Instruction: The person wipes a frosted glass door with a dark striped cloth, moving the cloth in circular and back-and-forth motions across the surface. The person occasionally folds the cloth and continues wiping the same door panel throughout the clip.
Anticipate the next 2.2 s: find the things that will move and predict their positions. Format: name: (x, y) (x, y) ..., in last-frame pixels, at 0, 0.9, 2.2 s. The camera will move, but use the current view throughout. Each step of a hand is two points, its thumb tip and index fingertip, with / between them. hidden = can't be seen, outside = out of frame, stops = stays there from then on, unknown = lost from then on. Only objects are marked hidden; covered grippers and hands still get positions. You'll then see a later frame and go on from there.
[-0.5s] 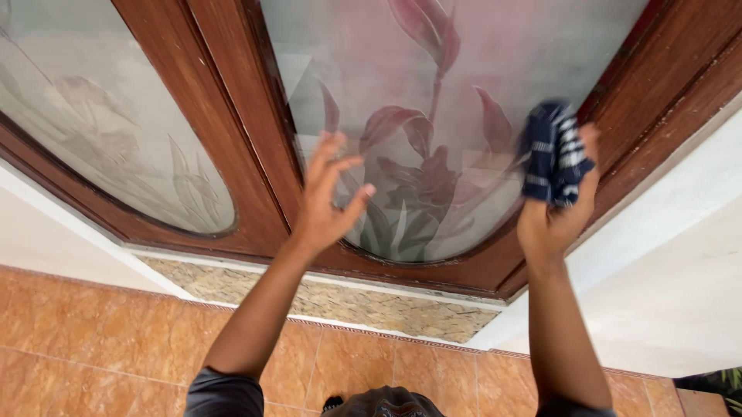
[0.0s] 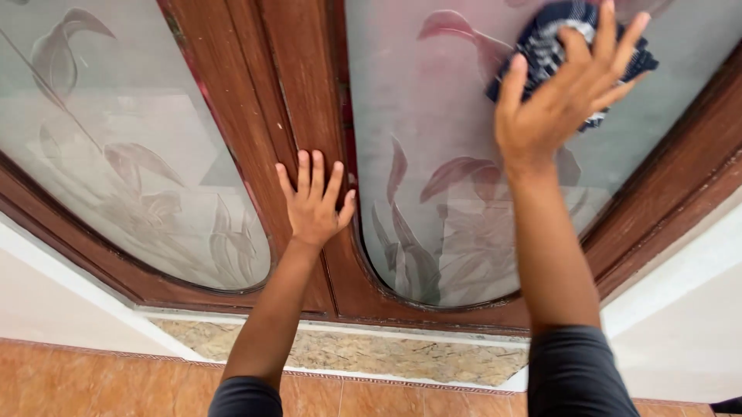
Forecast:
dark striped cloth: (568, 60) (396, 121) (533, 160)
left hand: (354, 190)/(341, 161) (341, 197)/(333, 172) (559, 274)/(560, 269)
right hand: (521, 56)/(552, 34) (367, 134)/(348, 123) (521, 181)/(539, 152)

